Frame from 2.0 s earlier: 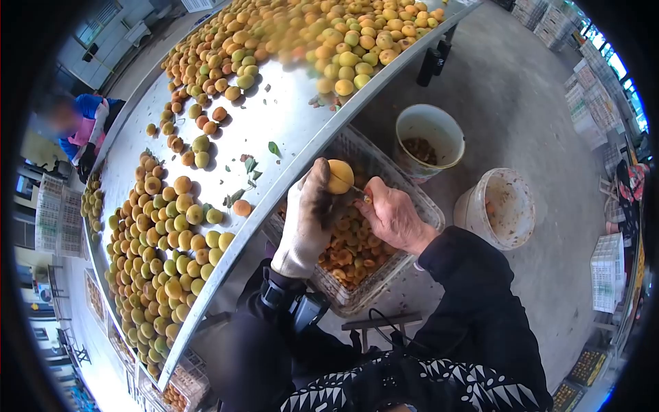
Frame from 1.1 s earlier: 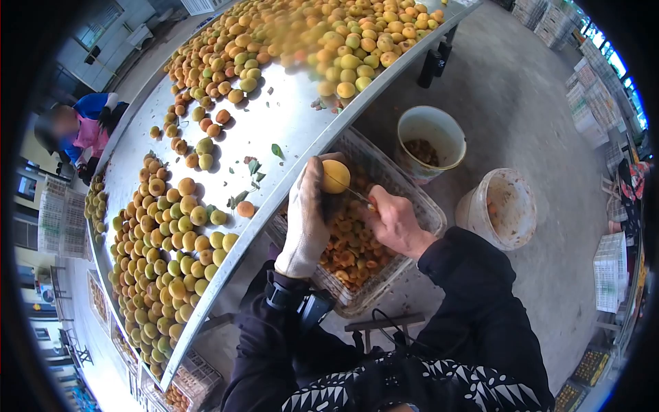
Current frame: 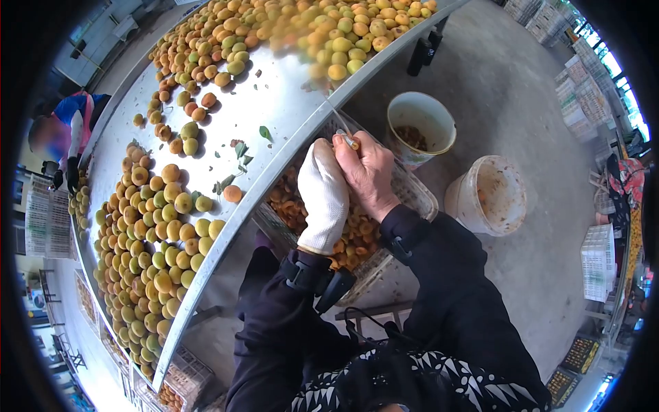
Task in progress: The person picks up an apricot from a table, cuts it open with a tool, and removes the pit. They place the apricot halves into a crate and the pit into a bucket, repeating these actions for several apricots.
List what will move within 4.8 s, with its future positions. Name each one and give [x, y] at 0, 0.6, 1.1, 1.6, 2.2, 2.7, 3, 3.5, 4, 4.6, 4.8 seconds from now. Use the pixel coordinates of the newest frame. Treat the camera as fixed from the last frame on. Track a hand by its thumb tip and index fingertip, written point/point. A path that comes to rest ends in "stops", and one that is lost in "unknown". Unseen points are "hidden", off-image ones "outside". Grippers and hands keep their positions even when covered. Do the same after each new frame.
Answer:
red-handled curved pitting knife: [349, 139] [342, 148] [339, 154] [348, 184] [349, 154] [391, 135] [371, 142] [450, 118] [431, 120] [430, 123] [432, 127]
yellow-orange apricot: hidden hidden hidden hidden [341, 160] [318, 158] [316, 160] [339, 170] [349, 175] [360, 182] [363, 184]
left hand: [323, 142]/[333, 153] [323, 151]/[335, 160] [329, 151]/[343, 155] [349, 187]/[355, 199] [327, 150]/[341, 152] [299, 141]/[328, 139] [283, 137]/[323, 140] [306, 137]/[353, 154] [317, 139]/[354, 157] [343, 149]/[368, 166] [374, 187]/[363, 161]
right hand: [336, 140]/[348, 153] [329, 151]/[346, 157] [334, 156]/[353, 163] [341, 184]/[360, 184] [338, 163]/[354, 157] [380, 140]/[364, 141] [360, 154]/[356, 148] [417, 96]/[400, 106] [394, 103]/[376, 116] [410, 105]/[397, 120] [415, 108]/[403, 122]

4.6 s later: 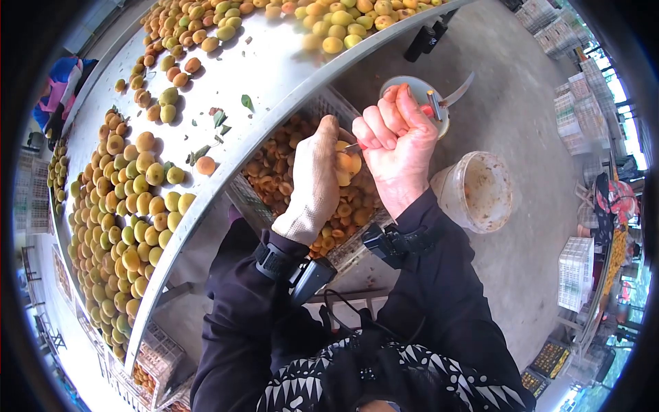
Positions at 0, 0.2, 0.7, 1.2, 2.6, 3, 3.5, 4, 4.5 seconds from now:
red-handled curved pitting knife: [432, 107] [435, 111] [426, 111] [426, 110] [393, 131] [383, 139] [421, 102] [364, 172] [451, 160]
yellow-orange apricot: [346, 163] [349, 165] [344, 168] [346, 167] [295, 129] [301, 131] [326, 142] [335, 160] [332, 162]
left hand: [331, 123]/[356, 145] [360, 169]/[351, 139] [355, 180]/[341, 126] [356, 180]/[342, 126] [258, 101]/[307, 104] [264, 103]/[312, 109] [301, 107]/[339, 124] [327, 126]/[345, 151] [334, 134]/[340, 152]
right hand: [413, 84]/[397, 98] [417, 88]/[402, 102] [415, 89]/[396, 103] [418, 88]/[399, 100] [337, 139]/[331, 137] [339, 143]/[343, 133] [401, 112]/[399, 99] [351, 173]/[352, 163] [423, 181]/[428, 179]

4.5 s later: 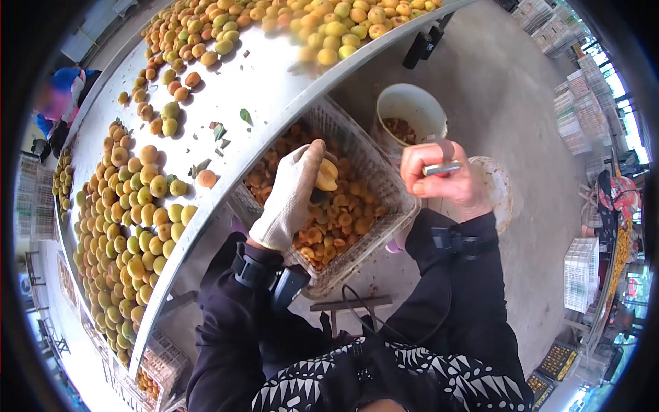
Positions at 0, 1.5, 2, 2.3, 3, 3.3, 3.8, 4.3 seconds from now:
red-handled curved pitting knife: [441, 168] [421, 143] [428, 129] [409, 128] [358, 142] [331, 179] [320, 192] [310, 192]
yellow-green apricot: [327, 57] [330, 54] [350, 62] [372, 155] [303, 155] [287, 152] [277, 155] [273, 159]
left hand: [326, 147]/[334, 164] [324, 54]/[331, 45] [360, 66]/[350, 46] [377, 173]/[372, 130] [320, 172]/[295, 139] [301, 169]/[279, 138] [299, 171]/[261, 140] [277, 164]/[268, 148]
right hand: [413, 191]/[418, 188] [398, 150]/[399, 165] [403, 134]/[396, 139] [395, 128]/[387, 143] [352, 148]/[345, 161] [321, 192]/[330, 176] [309, 205]/[320, 194] [302, 207]/[317, 197]

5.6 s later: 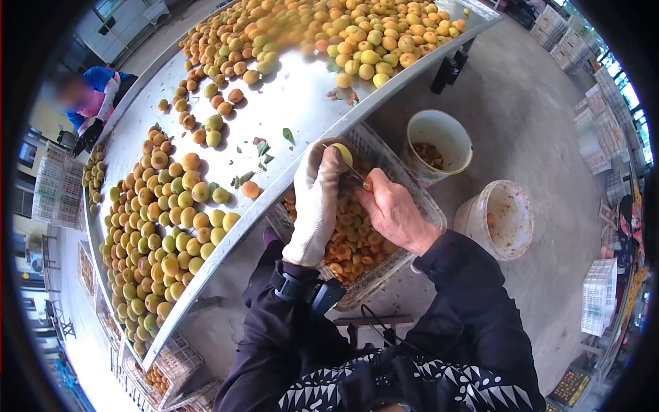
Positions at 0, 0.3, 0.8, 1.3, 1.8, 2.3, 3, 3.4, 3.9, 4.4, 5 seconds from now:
red-handled curved pitting knife: [362, 181] [364, 182] [365, 184] [371, 184] [376, 189] [378, 187] [372, 186] [365, 187] [394, 181] [381, 148] [367, 154]
yellow-green apricot: [339, 158] [340, 159] [341, 158] [352, 157] [353, 159] [355, 163] [350, 163] [346, 163] [347, 162] hidden hidden
left hand: [332, 147]/[343, 147] [328, 146]/[348, 152] [348, 150]/[343, 147] [354, 149]/[352, 146] [340, 141]/[356, 152] [342, 146]/[358, 168] [327, 144]/[351, 160] [323, 144]/[344, 155] [321, 136]/[343, 153] [376, 160]/[371, 163] [345, 149]/[358, 163]
right hand: [357, 193]/[372, 189] [361, 193]/[377, 189] [361, 195]/[375, 190] [366, 197]/[381, 195] [372, 199]/[387, 197] [375, 197]/[390, 194] [371, 198]/[385, 195] [367, 197]/[378, 195] [380, 188]/[395, 195] [372, 147]/[370, 167] [356, 154]/[367, 170]

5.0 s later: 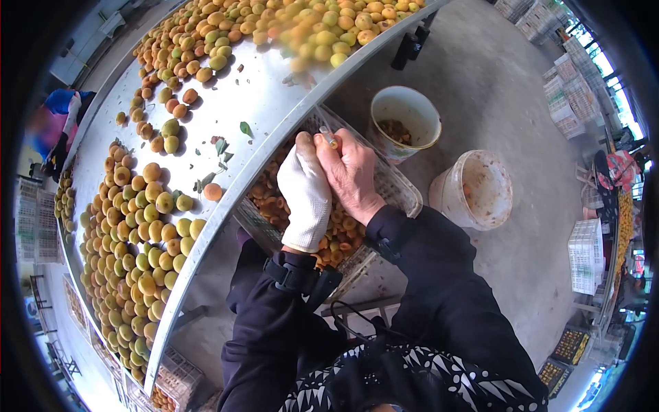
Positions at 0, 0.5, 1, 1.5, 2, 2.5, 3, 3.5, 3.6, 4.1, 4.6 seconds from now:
red-handled curved pitting knife: [328, 137] [338, 135] [324, 151] [370, 118] [346, 121] [396, 120] [375, 153] [382, 117] [383, 117] [384, 116] [388, 121]
yellow-green apricot: hidden hidden hidden [313, 173] [295, 168] [321, 174] [315, 176] [323, 181] [326, 183] [331, 189] [339, 196]
left hand: [304, 134]/[321, 147] [314, 133]/[328, 140] [307, 147]/[325, 159] [298, 146]/[329, 168] [266, 142]/[309, 156] [287, 142]/[314, 155] [292, 150]/[316, 147] [298, 148]/[316, 160] [301, 150]/[318, 163] [311, 147]/[328, 179] [328, 148]/[340, 186]
right hand: [316, 138]/[331, 153] [327, 133]/[342, 149] [316, 152]/[334, 161] [352, 118]/[344, 133] [328, 129]/[326, 130] [355, 108]/[347, 116] [314, 143]/[315, 143] [350, 110]/[340, 125] [355, 106]/[342, 124] [361, 106]/[349, 124] [367, 109]/[360, 126]

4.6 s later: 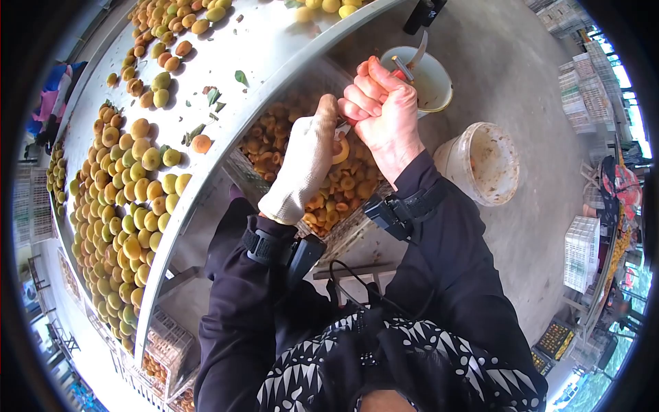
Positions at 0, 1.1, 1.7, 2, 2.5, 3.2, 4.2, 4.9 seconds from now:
red-handled curved pitting knife: [402, 70] [402, 80] [459, 83] [450, 90] [425, 90] [387, 91] [387, 88] [404, 79]
yellow-green apricot: [340, 148] [348, 155] [332, 119] [345, 111] [353, 112] [342, 117] [329, 131] [335, 132]
left hand: [331, 93]/[341, 139] [354, 110]/[349, 142] [310, 80]/[343, 112] [315, 79]/[351, 102] [343, 91]/[349, 96] [332, 93]/[338, 96] [322, 110]/[332, 112] [309, 89]/[332, 108]
right hand: [379, 55]/[369, 73] [377, 65]/[370, 81] [418, 57]/[405, 65] [395, 62]/[391, 66] [363, 63]/[369, 67] [328, 78]/[336, 80] [337, 73]/[341, 81] [371, 60]/[363, 74]

